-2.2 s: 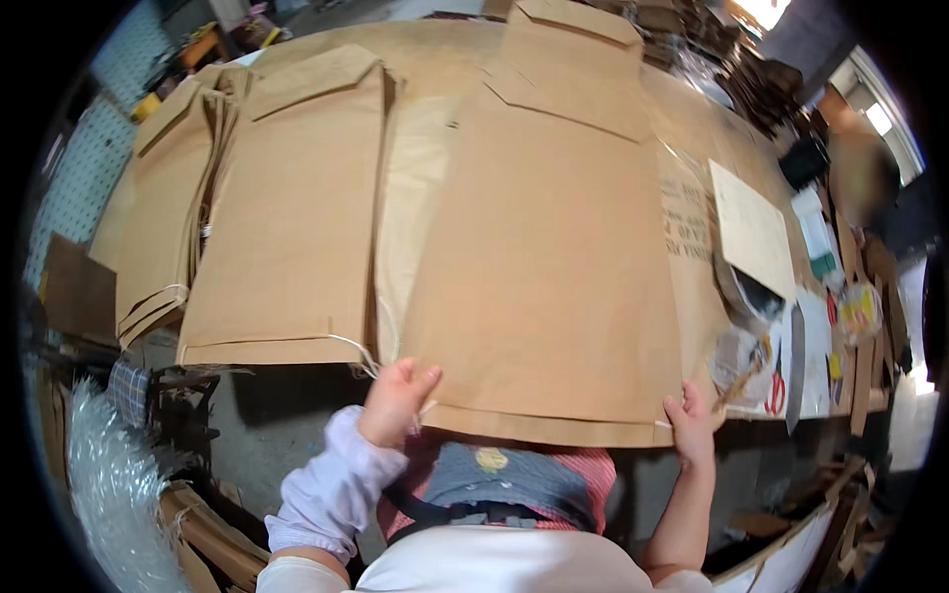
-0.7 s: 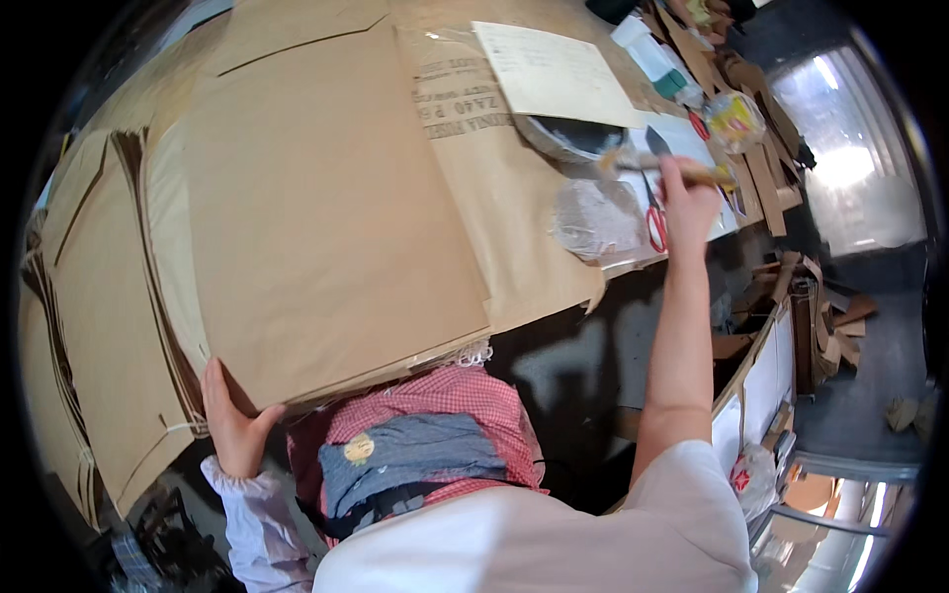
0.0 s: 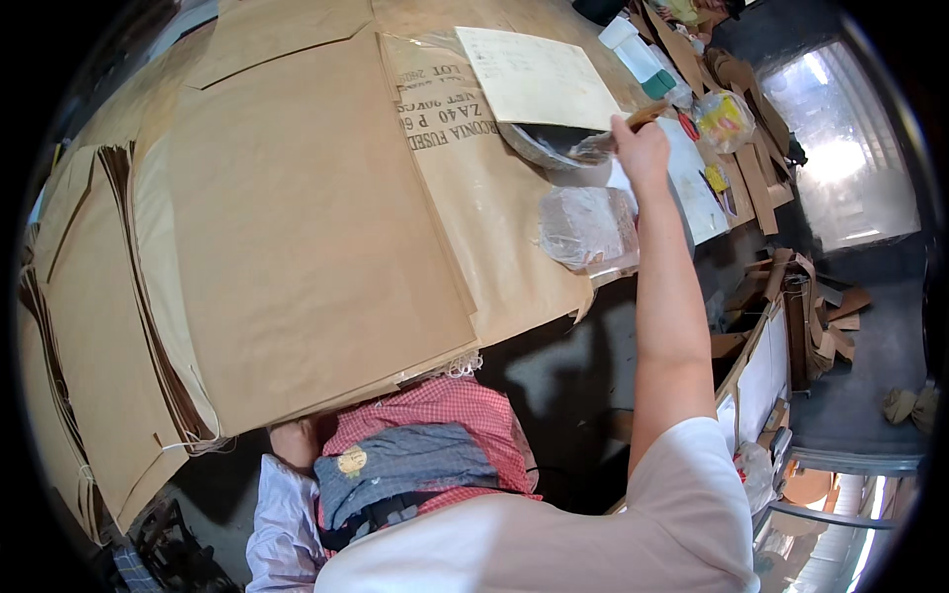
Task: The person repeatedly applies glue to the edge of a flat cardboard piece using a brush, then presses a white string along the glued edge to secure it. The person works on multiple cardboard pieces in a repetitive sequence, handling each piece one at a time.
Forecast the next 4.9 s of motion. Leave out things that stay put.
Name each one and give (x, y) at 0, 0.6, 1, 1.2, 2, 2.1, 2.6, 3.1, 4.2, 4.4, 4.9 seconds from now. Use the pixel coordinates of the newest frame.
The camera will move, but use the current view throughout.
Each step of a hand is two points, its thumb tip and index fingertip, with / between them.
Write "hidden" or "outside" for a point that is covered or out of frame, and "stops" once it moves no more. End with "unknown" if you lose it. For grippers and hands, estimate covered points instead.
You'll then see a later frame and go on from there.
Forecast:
flat brown paper bag: (304, 215) (304, 215) (304, 215) (304, 215) (304, 215) (304, 215) (304, 215) (304, 215) (305, 251) (304, 250) (303, 231)
wooden-handled glue brush: (620, 129) (263, 432) (244, 437) (310, 389) (583, 241) (572, 246) stops
white string: hidden hidden hidden hidden (317, 455) (348, 447) (341, 370) (345, 358) (338, 364) (337, 365) hidden
left hand: (312, 419)/(310, 406) (300, 473)/(298, 467) (282, 453)/(278, 450) (284, 448)/(279, 444) (285, 465)/(282, 468) (302, 498)/(302, 497) (232, 417)/(230, 413) (242, 396)/(235, 392) (245, 380)/(234, 382) (304, 393)/(276, 358) (247, 394)/(213, 369)
right hand: (611, 115)/(627, 135) (299, 414)/(283, 399) (283, 411)/(276, 397) (340, 363)/(344, 354) (600, 242)/(593, 220) (548, 291)/(535, 268) (469, 329)/(462, 324) (456, 322)/(471, 315) (429, 303)/(440, 296) (369, 357)/(357, 319) (448, 305)/(467, 269)

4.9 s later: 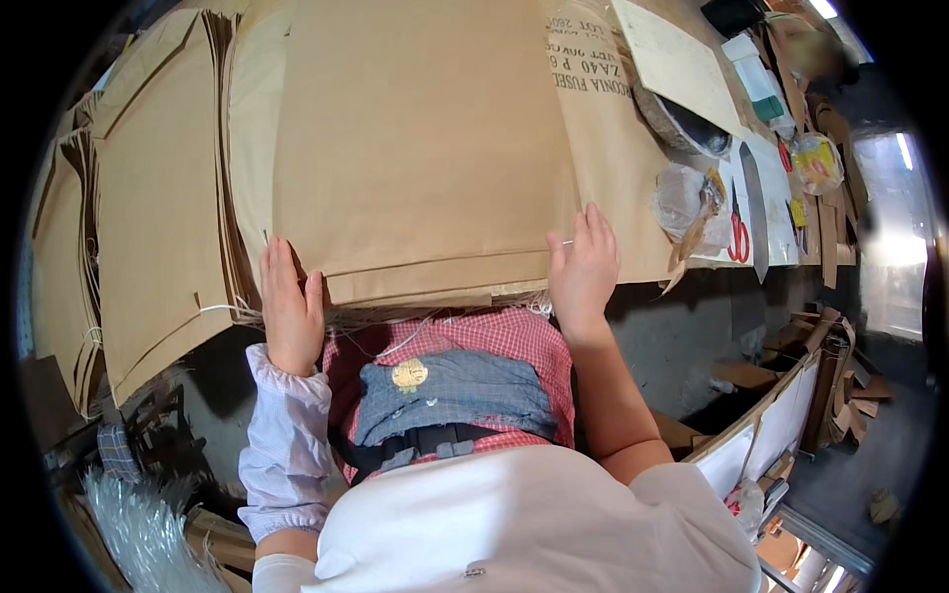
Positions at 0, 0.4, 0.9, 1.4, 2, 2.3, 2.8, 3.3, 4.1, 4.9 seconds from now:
flat brown paper bag: (423, 126) (419, 117) (157, 201) (156, 217) stops
wooden-handled glue brush: (700, 216) (700, 216) (700, 216) (700, 216) (728, 249) (473, 271) (530, 254) (618, 234) (701, 222) (701, 222)
white string: hidden hidden hidden hidden hidden hidden hidden hidden (419, 355) (450, 266)
left hand: (313, 274)/(281, 240) (315, 292)/(312, 284) (115, 394)/(124, 395) (105, 380)/(105, 383) (391, 357)/(396, 351) (351, 368)/(350, 363) (340, 339)/(334, 338) (329, 341)/(325, 345) (287, 373)/(295, 365) (315, 287)/(313, 278)
right hand: (555, 239)/(583, 210) (613, 260)/(607, 226) (310, 251)/(301, 218) (522, 259)/(506, 242) (732, 237)/(734, 242) (477, 247)/(468, 251) (512, 236)/(524, 251) (633, 195)/(625, 213) (548, 341)/(536, 330) (566, 270)/(587, 263)

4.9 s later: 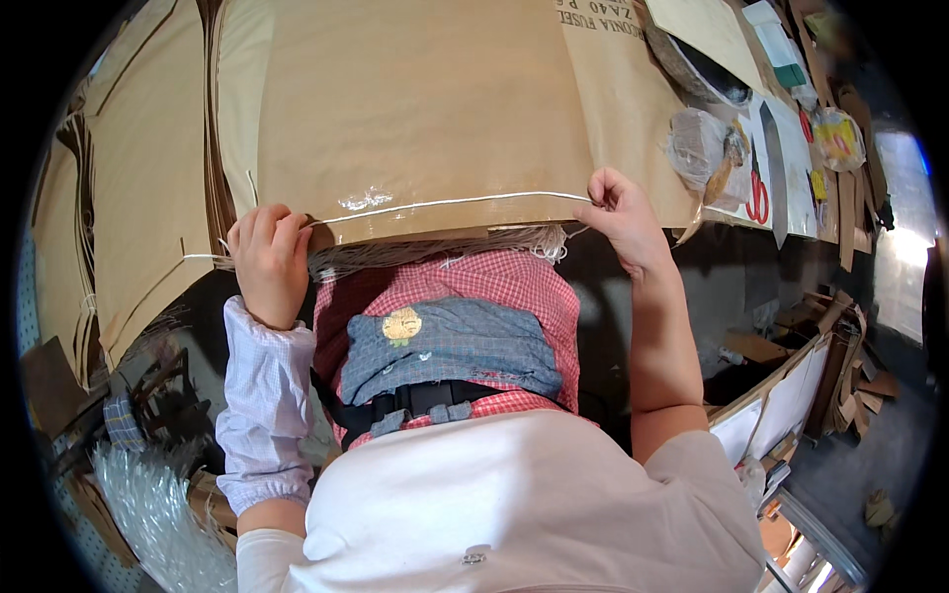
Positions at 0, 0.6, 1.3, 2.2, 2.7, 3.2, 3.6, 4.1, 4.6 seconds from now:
flat brown paper bag: (420, 89) (415, 88) (423, 85) (427, 62) (162, 146) (143, 152) stops
wooden-handled glue brush: (722, 170) (722, 170) (722, 170) (722, 170) (722, 170) (722, 170) (722, 169) (742, 87) (768, 85)
white string: (445, 200) (412, 209) hidden hidden hidden hidden hidden hidden hidden
left hand: (301, 228)/(298, 217) (316, 241)/(314, 222) (368, 253)/(305, 189) (316, 243)/(312, 238) (130, 363)/(139, 362) (100, 348)/(97, 351) (330, 265)/(313, 215) (341, 261)/(325, 214) (358, 272)/(358, 262)
right hand: (573, 209)/(597, 202) (546, 189)/(548, 187) (506, 212)/(553, 155) (630, 204)/(622, 175) (331, 184)/(325, 157) (409, 263)/(391, 245) (733, 196)/(724, 166) (754, 83)/(754, 93) (769, 72)/(775, 92)

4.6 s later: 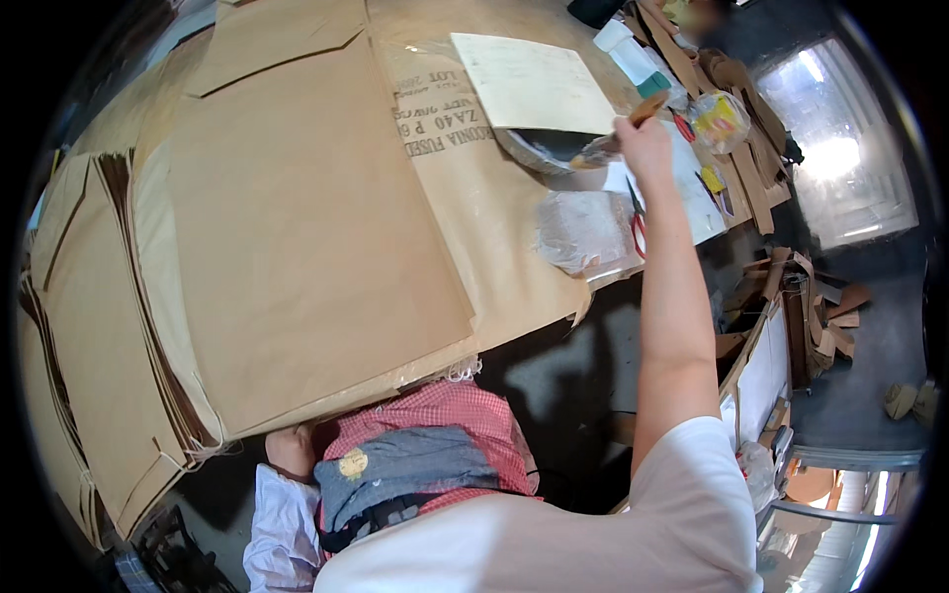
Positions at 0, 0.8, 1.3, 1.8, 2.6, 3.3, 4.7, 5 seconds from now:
flat brown paper bag: (304, 215) (304, 215) (304, 215) (304, 215) (304, 215) (304, 215) (306, 250) (305, 248)
wooden-handled glue brush: (620, 133) (279, 403) (409, 330) (569, 221) (576, 249) stops
left hand: (311, 428)/(308, 419) (281, 449)/(277, 445) (281, 451)/(275, 446) (272, 446)/(269, 454) (241, 407)/(238, 403) (250, 399)/(245, 395) (271, 418)/(264, 391) (252, 383)/(245, 382)
right hand: (618, 119)/(631, 133) (292, 401)/(280, 388) (409, 322)/(423, 320) (568, 228)/(564, 220) (468, 316)/(464, 309) (466, 316)/(475, 292) (439, 326)/(439, 316) (427, 301)/(433, 293)

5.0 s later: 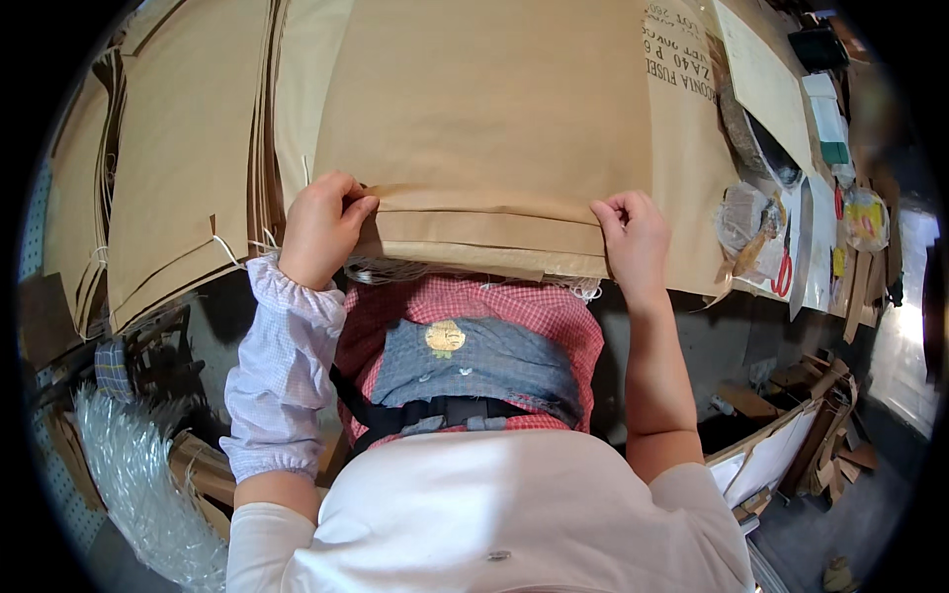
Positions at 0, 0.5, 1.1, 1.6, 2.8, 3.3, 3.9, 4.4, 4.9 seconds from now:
flat brown paper bag: (489, 92) (498, 93) (505, 72) (164, 129) (200, 107) stops
wooden-handled glue brush: (756, 240) (756, 240) (756, 240) (756, 240) (781, 265) (448, 202) (624, 193) (711, 247) (754, 224)
left hand: (367, 199)/(358, 196) (424, 253)/(367, 175) (372, 233)/(376, 222) (122, 333)/(132, 331) (417, 285)/(417, 277) (389, 288)/(387, 273) (386, 274)/(386, 251) (380, 268)/(379, 259) (376, 277)/(374, 267)
right hand: (601, 207)/(609, 203) (546, 242)/(597, 193) (682, 271)/(678, 234) (365, 185)/(369, 155) (774, 262)/(783, 259) (436, 186)/(445, 191) (621, 179)/(634, 192) (712, 230)/(704, 227) (772, 210)/(756, 204)

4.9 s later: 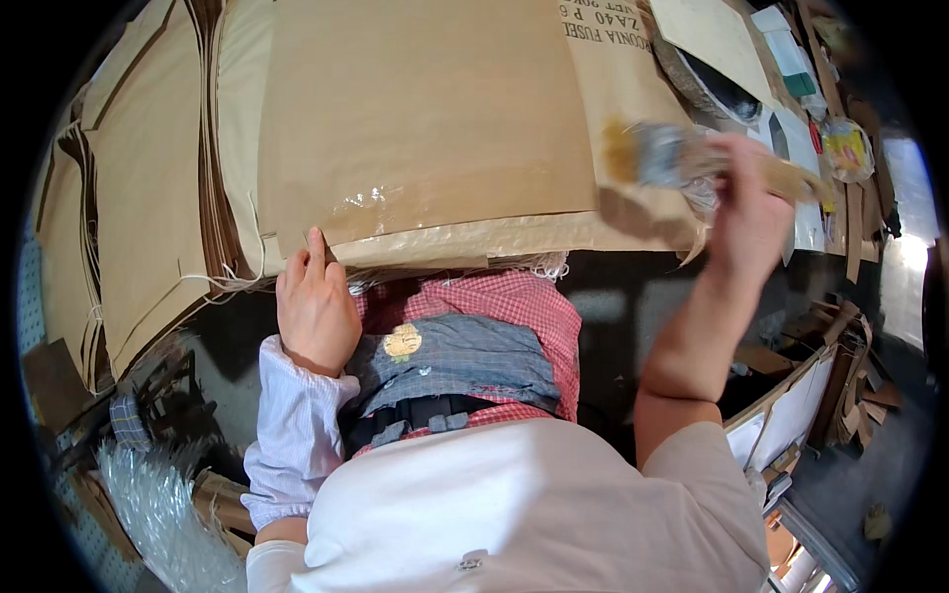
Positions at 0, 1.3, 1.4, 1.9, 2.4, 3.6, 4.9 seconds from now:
flat brown paper bag: (420, 89) (420, 89) (420, 89) (420, 89) (430, 83) (430, 73) (440, 71)
wooden-handled glue brush: (709, 163) (732, 179) stops
left hand: (335, 287)/(332, 278) (312, 218)/(308, 207) (313, 218)/(309, 204) (318, 219)/(311, 209) (320, 226)/(318, 216) (363, 239)/(299, 183) (305, 160)/(322, 147)
right hand: (728, 144)/(710, 142) (587, 187)/(596, 176) (572, 204)/(577, 188) (587, 186)/(608, 150) (573, 201)/(587, 184) (559, 189)/(609, 155) (645, 198)/(632, 177)

